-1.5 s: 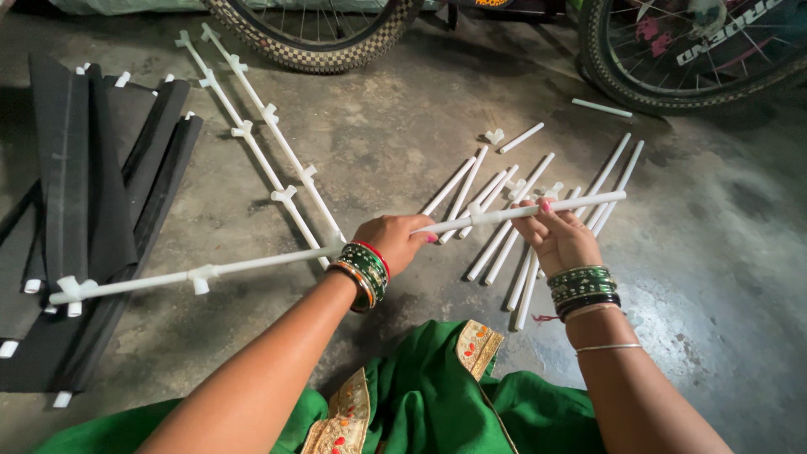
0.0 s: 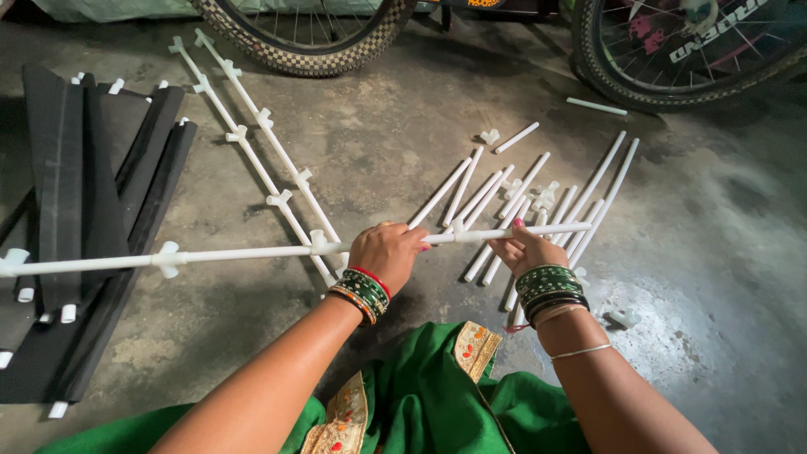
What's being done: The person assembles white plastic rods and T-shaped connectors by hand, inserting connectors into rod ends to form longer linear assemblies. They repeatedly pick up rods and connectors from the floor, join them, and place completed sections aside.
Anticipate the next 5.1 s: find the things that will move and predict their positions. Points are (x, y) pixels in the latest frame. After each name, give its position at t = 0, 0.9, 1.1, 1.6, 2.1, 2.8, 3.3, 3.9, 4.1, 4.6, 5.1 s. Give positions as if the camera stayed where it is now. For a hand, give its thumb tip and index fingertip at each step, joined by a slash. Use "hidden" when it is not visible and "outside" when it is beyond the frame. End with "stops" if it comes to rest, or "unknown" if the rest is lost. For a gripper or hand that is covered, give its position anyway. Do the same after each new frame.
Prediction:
long white rod assembly with connectors: (309, 250) (260, 263) (255, 263) (255, 263) (256, 262) (257, 262) (254, 268) stops
white plastic corner connector: (620, 319) (620, 319) (607, 304) (573, 265) (537, 226) (521, 233) (525, 224) stops
left hand: (428, 243)/(422, 239) (407, 248)/(416, 239) (405, 246)/(414, 238) (408, 247)/(416, 239) (409, 244)/(420, 229) (408, 245)/(422, 229) (411, 248)/(420, 232) (413, 249)/(419, 241) (413, 247)/(419, 237) (422, 246)/(420, 242) (428, 243)/(420, 240)
right hand: (517, 223)/(515, 226) (563, 223)/(539, 242) (622, 286)/(634, 293) (584, 296)/(596, 300) (550, 221)/(536, 219) (511, 245)/(518, 231) (523, 222)/(518, 214) (520, 223)/(514, 220) (517, 220)/(512, 221) (526, 213)/(517, 208) (513, 214)/(516, 215)

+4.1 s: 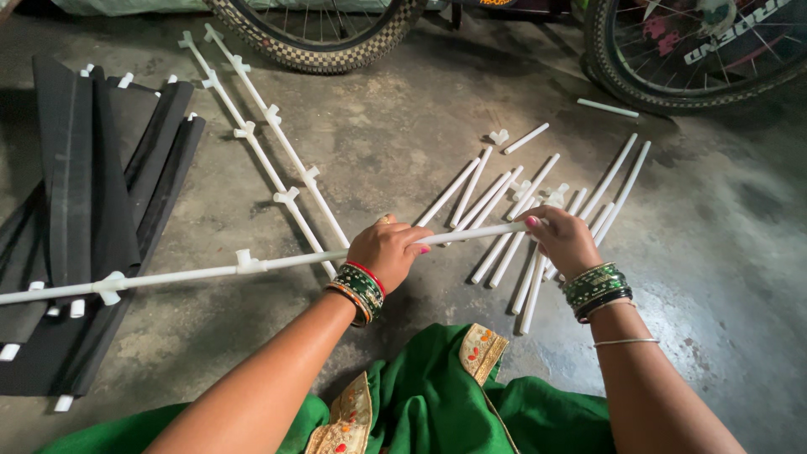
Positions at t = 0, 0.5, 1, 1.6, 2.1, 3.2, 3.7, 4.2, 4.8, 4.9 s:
long white rod assembly with connectors: (262, 265) (265, 266) (260, 266) (260, 265) (260, 268) (354, 145) (375, 126) (375, 134) (312, 140) (318, 143)
white plastic corner connector: (532, 226) (537, 227) (536, 221) (539, 224) (533, 247) hidden hidden hidden (420, 240) (428, 250)
left hand: (422, 246)/(428, 237) (431, 245)/(429, 241) (438, 242)/(429, 239) (437, 245)/(425, 245) (442, 260)/(427, 260) (396, 221)/(398, 171) (390, 221)/(385, 176) (382, 221)/(373, 179) (377, 219)/(366, 181) (376, 220)/(364, 183)
right hand: (527, 221)/(522, 222) (536, 214)/(526, 209) (523, 214)/(526, 216) (524, 215)/(527, 211) (525, 229)/(519, 247) (575, 232)/(568, 239) (525, 225)/(516, 237) (531, 226)/(525, 235) (439, 217)/(439, 209) (426, 210)/(426, 203)

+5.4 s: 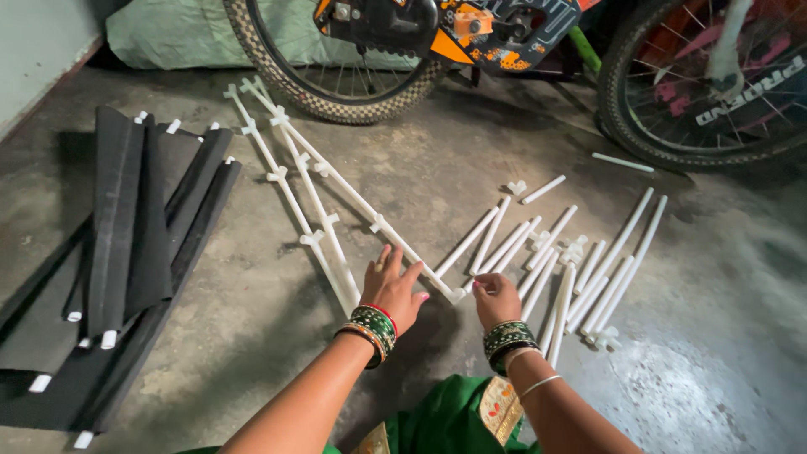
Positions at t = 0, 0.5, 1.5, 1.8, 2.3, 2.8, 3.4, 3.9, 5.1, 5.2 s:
white plastic T-shaped connector: (570, 256) (570, 256) (564, 243) (573, 255) (594, 281) (563, 280) (556, 299) (546, 297) (672, 283) (702, 277)
short white plastic rod: (608, 294) (608, 294) (608, 294) (608, 294) (608, 294) (608, 294) (608, 294) (659, 264) outside hidden
short white plastic rod: (589, 267) (589, 267) (589, 267) (583, 268) (572, 270) (562, 271) (549, 261) stops
left hand: (423, 296)/(419, 264) (489, 316)/(492, 280) (549, 292)/(556, 266) (550, 295)/(556, 266) (578, 294)/(571, 265) (572, 281)/(568, 274) (543, 292)/(541, 289) (536, 298)/(539, 292) (644, 280)/(642, 258) (669, 276)/(664, 246)
right hand: (477, 284)/(478, 280) (579, 304)/(589, 299) (551, 256)/(566, 242) (562, 271)/(568, 257) (580, 292)/(588, 266) (592, 303)/(586, 276) (621, 322)/(623, 312) (574, 321)/(589, 301) (713, 284)/(703, 282) (774, 279)/(762, 276)

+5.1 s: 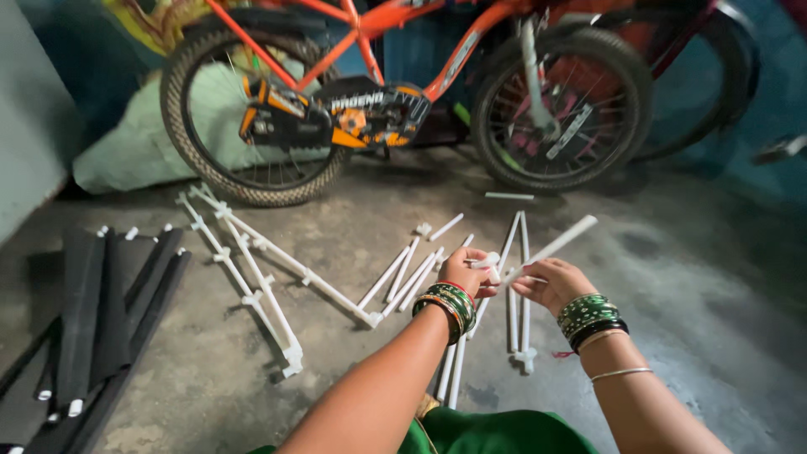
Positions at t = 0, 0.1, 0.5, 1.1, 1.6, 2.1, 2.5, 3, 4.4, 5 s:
white plastic T-shaped connector: (488, 264) (493, 252) (561, 243) (640, 177) (682, 158) (697, 186) (595, 192) (534, 211) (415, 286) hidden
short white plastic rod: (550, 248) (573, 238) (650, 214) outside (793, 157) (787, 179) (728, 185) (621, 209) (463, 257) (456, 268)
left hand: (488, 269)/(485, 254) (495, 261)/(490, 242) (555, 248)/(558, 231) (655, 175)/(654, 156) (705, 152)/(690, 159) (675, 195)/(716, 160) (599, 162)/(601, 186) (546, 213)/(542, 195) (418, 277)/(428, 276) (418, 292)/(419, 284)
right hand: (532, 262)/(529, 263) (551, 249)/(547, 249) (619, 224)/(620, 221) (762, 177)/(762, 171) (782, 141)/(760, 145) (750, 159)/(734, 159) (678, 177)/(671, 180) (578, 200)/(570, 202) (448, 258)/(445, 254) (446, 266)/(443, 264)

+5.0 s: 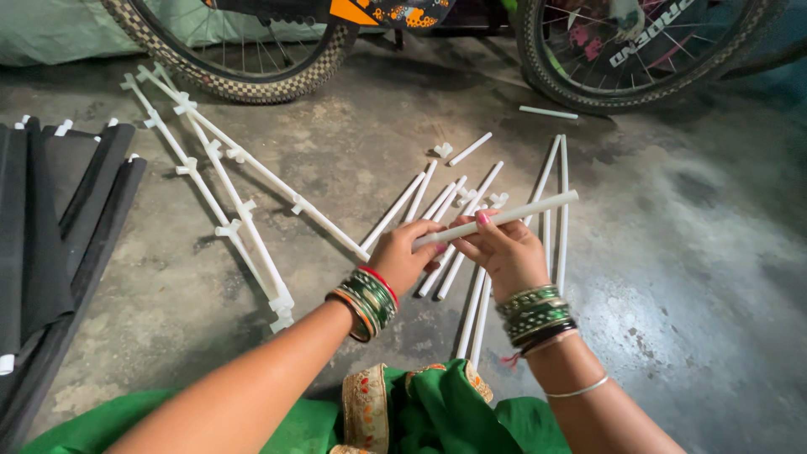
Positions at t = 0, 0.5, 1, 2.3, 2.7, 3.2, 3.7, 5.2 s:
short white plastic rod: (497, 219) (501, 225) (493, 234) (454, 231) (446, 234) (458, 229) (470, 234) (477, 251)
white plastic T-shaped connector: hidden hidden hidden hidden (530, 302) (523, 300) (556, 253) (521, 251)
left hand: (442, 248)/(442, 237) (450, 257)/(452, 246) (448, 262)/(443, 244) (407, 256)/(409, 261) (404, 254)/(408, 260) (408, 251)/(415, 256) (424, 256)/(436, 252) (446, 261)/(434, 258)
right hand: (486, 217)/(481, 214) (495, 221)/(493, 218) (491, 229)/(485, 229) (546, 279)/(560, 274) (524, 302)/(538, 287) (526, 298)/(532, 287) (570, 239)/(556, 238) (533, 242)/(511, 248)

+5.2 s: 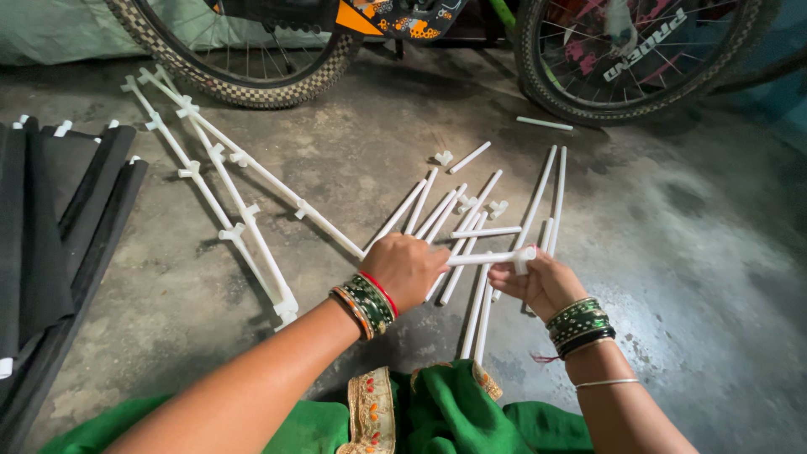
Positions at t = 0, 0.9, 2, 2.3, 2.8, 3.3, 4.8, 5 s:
short white plastic rod: (479, 259) (475, 250) (458, 254) (471, 246) (472, 241) (472, 249) (482, 247) (480, 246)
white plastic T-shaped connector: (522, 259) (523, 231) (507, 251) (533, 248) (532, 245) (535, 244) (540, 250) (539, 251)
left hand: (450, 267)/(438, 264) (436, 258)/(432, 280) (430, 251)/(416, 253) (419, 235)/(428, 230) (429, 247)/(442, 232) (430, 257)/(440, 247) (430, 263)/(433, 240) (428, 262)/(431, 239)
right hand: (533, 250)/(511, 256) (524, 243)/(523, 220) (515, 241)/(511, 255) (537, 238)/(530, 246) (543, 238)/(529, 235) (547, 234)/(535, 228) (547, 237)/(535, 245) (547, 239)/(533, 244)

